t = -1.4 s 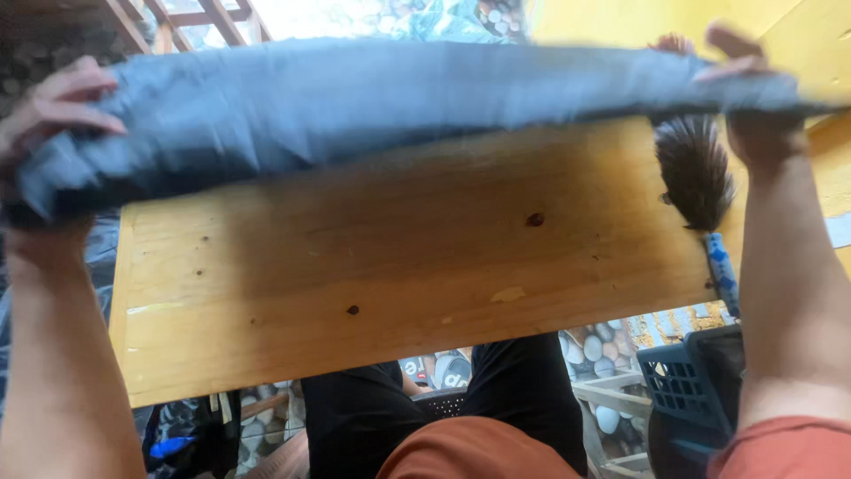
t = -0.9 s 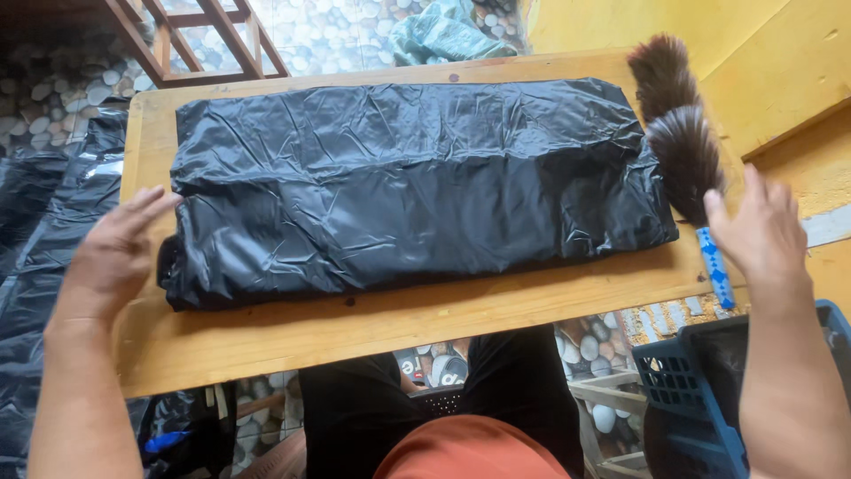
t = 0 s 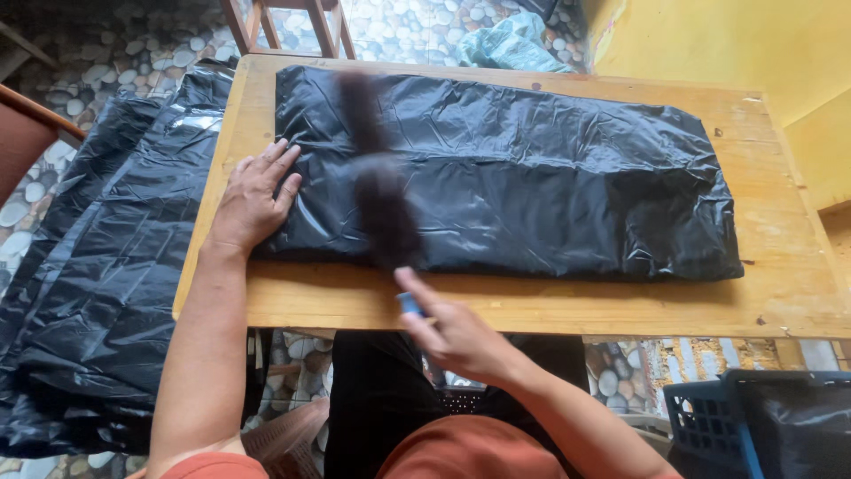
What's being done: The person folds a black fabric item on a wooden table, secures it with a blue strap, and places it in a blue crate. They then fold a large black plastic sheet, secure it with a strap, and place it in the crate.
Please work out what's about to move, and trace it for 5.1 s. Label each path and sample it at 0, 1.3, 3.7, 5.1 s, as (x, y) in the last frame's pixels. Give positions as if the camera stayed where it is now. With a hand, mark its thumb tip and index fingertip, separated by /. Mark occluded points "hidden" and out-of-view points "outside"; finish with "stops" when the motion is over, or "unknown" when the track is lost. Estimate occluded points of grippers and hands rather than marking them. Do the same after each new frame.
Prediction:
black fabric item: (499, 176) (500, 180) (482, 209) (483, 148)
feather duster with blue handle: (386, 213) (779, 205) (789, 191) (789, 191)
left hand: (299, 179)/(296, 151) (304, 140)/(261, 145) (267, 178)/(290, 184) (297, 141)/(271, 155)
right hand: (414, 315)/(404, 265) (767, 263)/(786, 238) (733, 213)/(723, 192) (653, 152)/(670, 105)

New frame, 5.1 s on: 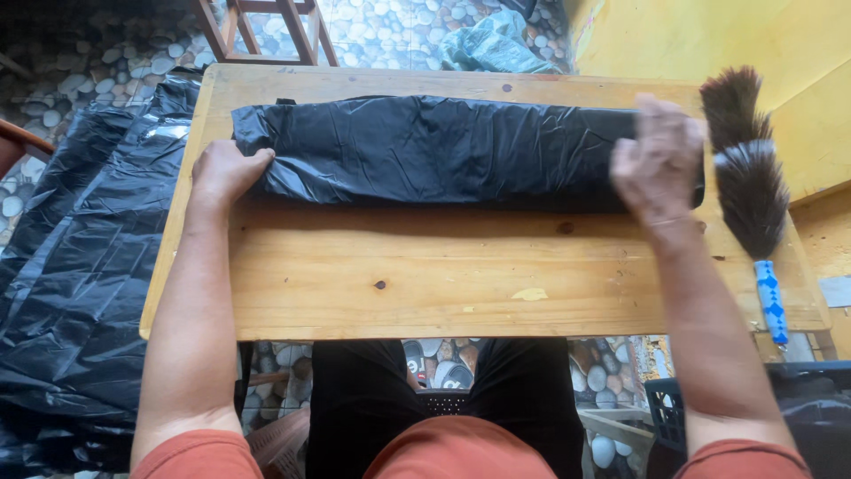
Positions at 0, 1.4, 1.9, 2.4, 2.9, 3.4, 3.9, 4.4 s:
black fabric item: (459, 152) (451, 160) (451, 164) (462, 162) (477, 164) (447, 164) (462, 183) (474, 193)
left hand: (271, 150)/(246, 165) (409, 150)/(388, 118) (359, 135)/(325, 111) (334, 137)/(307, 109) (336, 138)/(309, 109) (337, 140)/(308, 113) (343, 159)/(315, 130) (324, 170)/(301, 133)
right hand: (621, 152)/(635, 106) (565, 141)/(571, 120) (628, 146)/(638, 128) (651, 150)/(656, 130) (399, 155)/(398, 118) (473, 156)/(484, 126) (604, 176)/(618, 152) (651, 197)/(668, 174)

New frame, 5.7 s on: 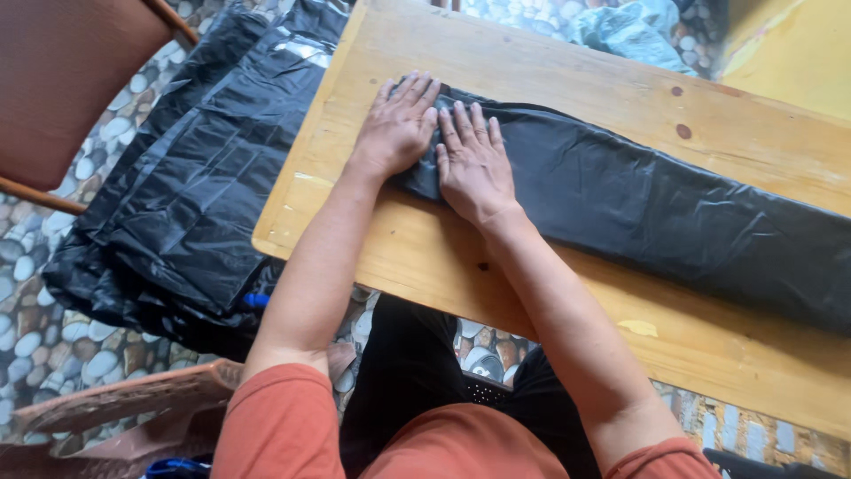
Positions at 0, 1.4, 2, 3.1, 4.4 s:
black fabric item: (618, 202) (635, 199) (660, 210) (665, 214) (676, 226)
left hand: (434, 112)/(436, 79) (427, 144)/(408, 121) (445, 166)/(468, 132) (471, 163)/(437, 160) (501, 204)/(514, 153)
right hand: (436, 147)/(441, 108) (438, 146)/(443, 110) (501, 107)/(488, 94) (476, 127)/(480, 98) (511, 98)/(513, 105)

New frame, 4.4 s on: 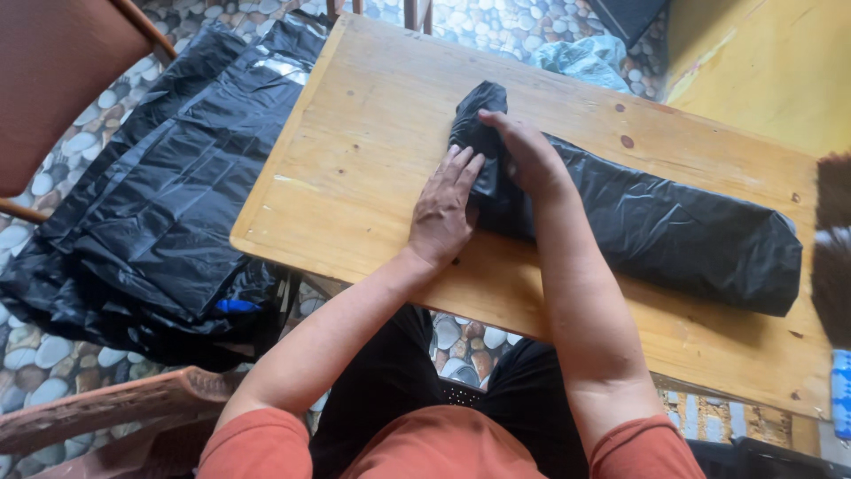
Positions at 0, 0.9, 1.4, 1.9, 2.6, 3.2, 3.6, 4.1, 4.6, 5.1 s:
black fabric item: (625, 220) (630, 213) (624, 214) (631, 213) (631, 213) (637, 211) (643, 215) (649, 214) (622, 209) (620, 210)
left hand: (471, 204)/(481, 156) (483, 216)/(494, 181) (485, 191)/(451, 179) (500, 185)/(469, 155) (509, 187)/(484, 139) (497, 211)/(528, 164) (514, 229)/(539, 189) (523, 167)/(546, 156) (570, 177)/(556, 147) (594, 205)/(588, 167)
right hand: (477, 107)/(479, 115) (498, 146)/(505, 113) (490, 159)/(502, 125) (499, 152)/(517, 124) (501, 191)/(501, 149) (532, 182)/(538, 148) (555, 158)/(560, 127) (530, 197)/(544, 151) (607, 198)/(610, 170) (630, 194)/(627, 172)

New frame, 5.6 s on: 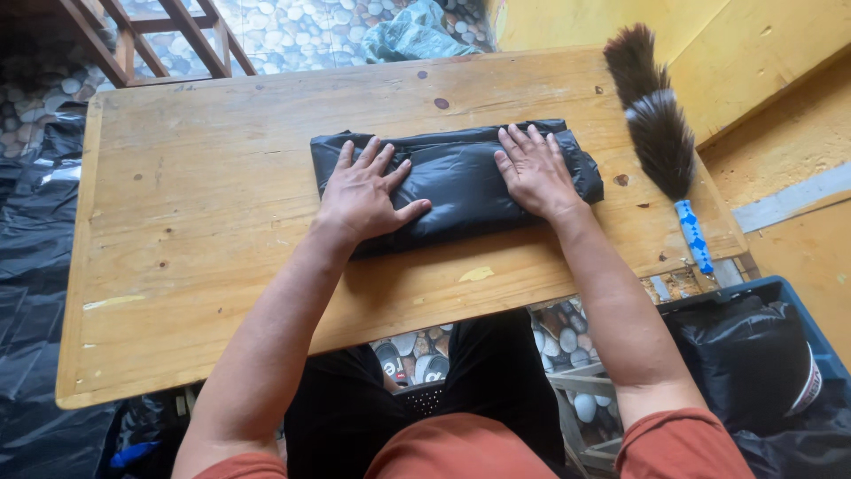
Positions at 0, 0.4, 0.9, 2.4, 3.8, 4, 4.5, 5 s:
black fabric item: (455, 184) (455, 184) (457, 184) (459, 177) (419, 184) stops
left hand: (431, 203)/(409, 162) (428, 205)/(424, 163) (427, 205)/(422, 168) (428, 203)/(422, 165) (418, 208)/(459, 174) (419, 212)/(456, 186) (418, 212)/(450, 191) (418, 214)/(449, 191)
right hand: (495, 152)/(499, 132) (506, 152)/(499, 132) (551, 135)/(550, 120) (525, 172)/(546, 168) (453, 213)/(460, 151) (446, 211)/(464, 143) (459, 195)/(468, 136) (488, 191)/(524, 186)

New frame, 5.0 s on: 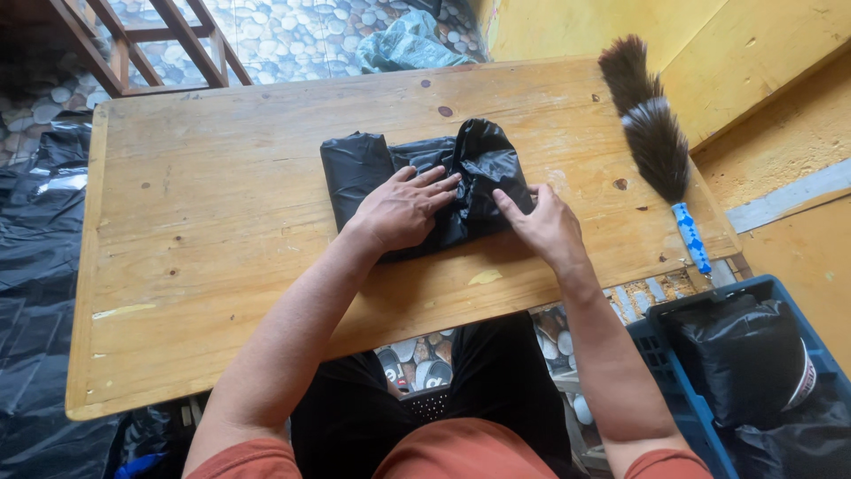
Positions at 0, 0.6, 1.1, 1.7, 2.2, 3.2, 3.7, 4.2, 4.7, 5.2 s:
black fabric item: (428, 189) (425, 187) (421, 182) (392, 185) (383, 182) (370, 186) (366, 187) (364, 172) (371, 185) (375, 180)
left hand: (426, 219)/(455, 197) (431, 221)/(449, 201) (435, 214)/(450, 180) (380, 126)/(379, 143) (380, 143)/(347, 117) (346, 129)/(319, 160) (341, 124)/(317, 148) (300, 117)/(317, 142) (324, 131)/(328, 146) (303, 123)/(321, 140)
right hand: (494, 196)/(527, 192) (459, 194)/(490, 173) (477, 204)/(503, 171) (428, 219)/(412, 181) (402, 235)/(386, 192) (358, 266)/(350, 215) (374, 218)/(398, 169) (371, 188)/(408, 176) (362, 118)/(402, 129) (446, 90)/(374, 120)

